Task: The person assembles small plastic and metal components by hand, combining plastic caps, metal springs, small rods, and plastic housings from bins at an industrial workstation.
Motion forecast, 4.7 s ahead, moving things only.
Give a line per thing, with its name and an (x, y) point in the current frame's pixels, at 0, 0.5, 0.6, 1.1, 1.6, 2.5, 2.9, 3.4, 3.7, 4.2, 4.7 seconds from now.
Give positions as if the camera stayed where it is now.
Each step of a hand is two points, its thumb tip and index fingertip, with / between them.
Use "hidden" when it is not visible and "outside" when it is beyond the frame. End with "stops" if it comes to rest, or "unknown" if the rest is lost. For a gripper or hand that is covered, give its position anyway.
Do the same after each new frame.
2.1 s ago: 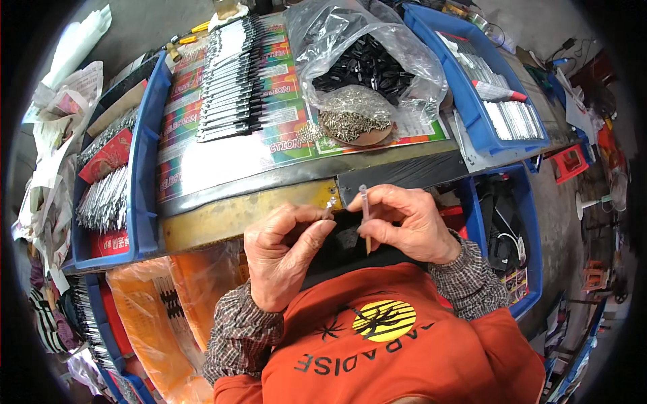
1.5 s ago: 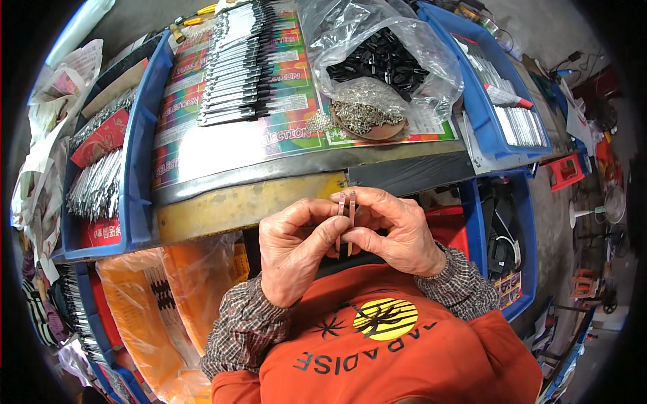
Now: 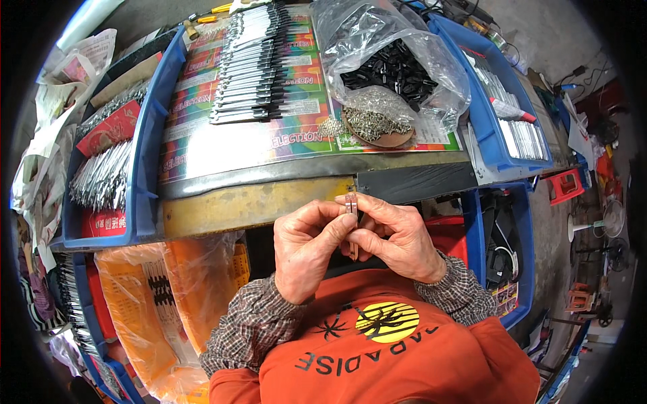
silver metal rod: (355, 222) (358, 254) (359, 257) (361, 215) (353, 204) (342, 198) (341, 204) (343, 209) (344, 213) (351, 226) (353, 230)
flat-tipped metal rod: (348, 214) (354, 252) (355, 255) (361, 211) (353, 200) (342, 193) (342, 200) (344, 205) (345, 208) (355, 221) (357, 224)
black plastic housing: hidden hidden hidden hidden hidden hidden hidden (416, 88) (404, 154) (381, 206) (369, 212)
left hand: (349, 218)/(355, 217) (362, 243)/(363, 246) (364, 246)/(366, 248) (368, 220)/(363, 208) (345, 212)/(345, 203) (331, 207)/(332, 197) (332, 213)/(332, 203) unknown
right hand: (352, 233)/(342, 195) (373, 231)/(360, 221) (375, 233)/(366, 230) (374, 207)/(370, 199) (408, 115)/(411, 109) (400, 89)/(413, 87) (403, 91)/(411, 89) (414, 94)/(413, 83) (403, 162)/(397, 143) (386, 210)/(379, 192) (375, 216)/(367, 199)

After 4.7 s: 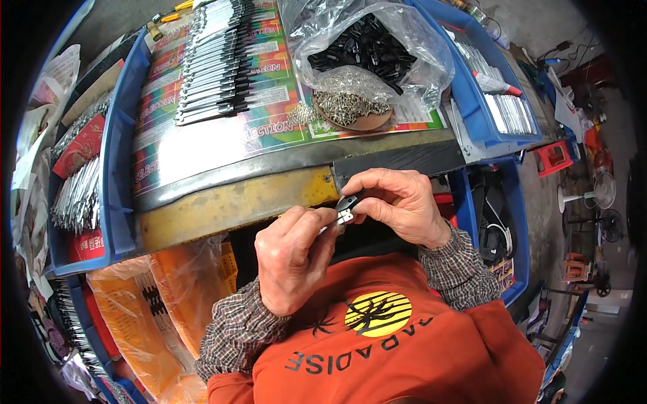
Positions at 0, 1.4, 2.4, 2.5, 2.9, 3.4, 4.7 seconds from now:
black plastic housing: (350, 202) (351, 215) (350, 239) (349, 241) (352, 252) (352, 251) (317, 212)
left hand: (331, 231)/(332, 218) (331, 236)/(332, 224) (333, 255)/(334, 242) (333, 254)/(334, 242) (338, 262)/(338, 252) (338, 260)/(338, 250) (302, 223)/(299, 214)
right hand: (356, 205)/(346, 188) (355, 219)/(346, 212) (351, 249)/(346, 232) (351, 249)/(346, 231) (355, 258)/(348, 247) (352, 255)/(349, 249) (356, 139)/(359, 120)

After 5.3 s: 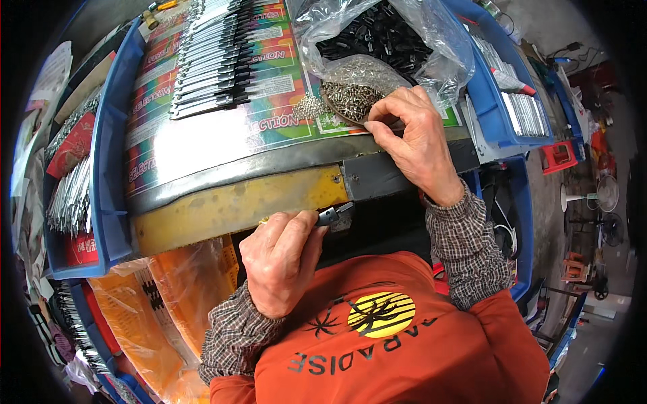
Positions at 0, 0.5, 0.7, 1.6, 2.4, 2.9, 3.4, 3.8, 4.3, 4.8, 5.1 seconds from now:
black plastic housing: (332, 214) (337, 220) (340, 224) (335, 228) (344, 221) (331, 212) (333, 210) (335, 213) (337, 213) (335, 223) (334, 223)
left hand: (315, 228)/(312, 218) (322, 233)/(320, 223) (326, 236)/(323, 227) (324, 240)/(326, 229) (328, 236)/(329, 222) (314, 227)/(314, 213) (316, 228)/(316, 213) (318, 229)/(317, 214) (318, 228)/(318, 219) (325, 235)/(324, 224) (326, 236)/(324, 224)
right hand: (373, 124)/(377, 120) (366, 187)/(369, 178) (355, 216)/(359, 207) (346, 228)/(350, 221) (361, 205)/(367, 196) (370, 129)/(369, 113) (370, 129)/(374, 117) (373, 129)/(377, 122) (372, 159)/(375, 152) (347, 224)/(348, 213) (346, 228)/(344, 217)

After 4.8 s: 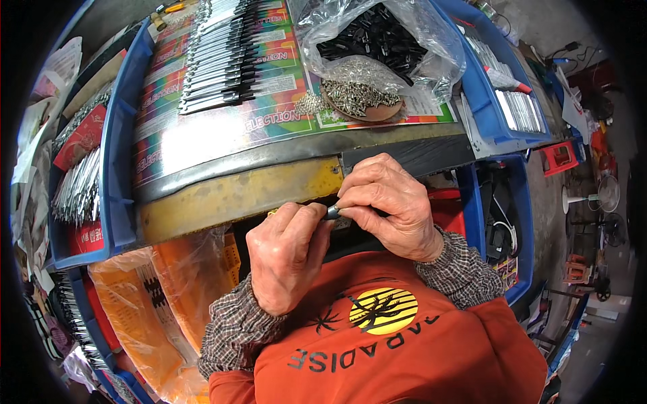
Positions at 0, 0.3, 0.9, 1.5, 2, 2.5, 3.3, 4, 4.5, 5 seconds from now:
black plastic housing: (333, 212) (332, 212) (329, 199) (213, 91) hidden hidden hidden hidden hidden hidden
left hand: (323, 224)/(322, 212) (324, 226)/(322, 212) (308, 211)/(308, 199) (202, 106)/(200, 94) (213, 44)/(214, 36) (216, 35)/(220, 27) (225, 29)/(230, 21) (207, 47)/(214, 41) (130, 153)/(131, 149) (99, 166)/(95, 167)
right hand: (344, 213)/(344, 201) (343, 217)/(340, 204) (354, 198)/(353, 182) (354, 166)/(357, 153) (353, 175)/(354, 160) (353, 179)/(354, 161) (351, 181)/(354, 162) (350, 174)/(352, 159) (358, 163)/(359, 150) (360, 156)/(360, 148)

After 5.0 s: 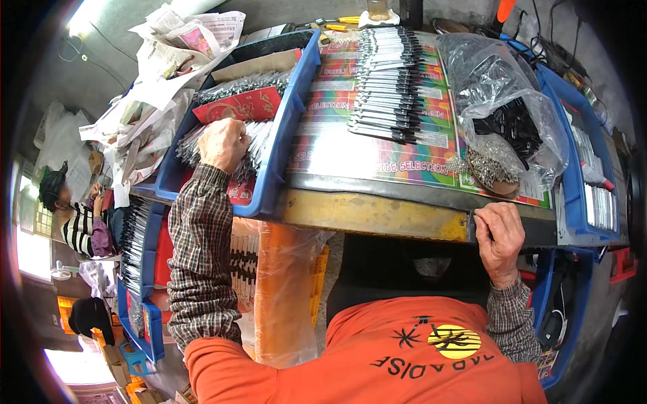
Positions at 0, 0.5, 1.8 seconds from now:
left hand: (244, 136)/(239, 135) (238, 133)/(235, 132) (240, 120)/(237, 109)
right hand: (478, 218)/(481, 211) (494, 227)/(498, 223) (579, 187)/(578, 173)

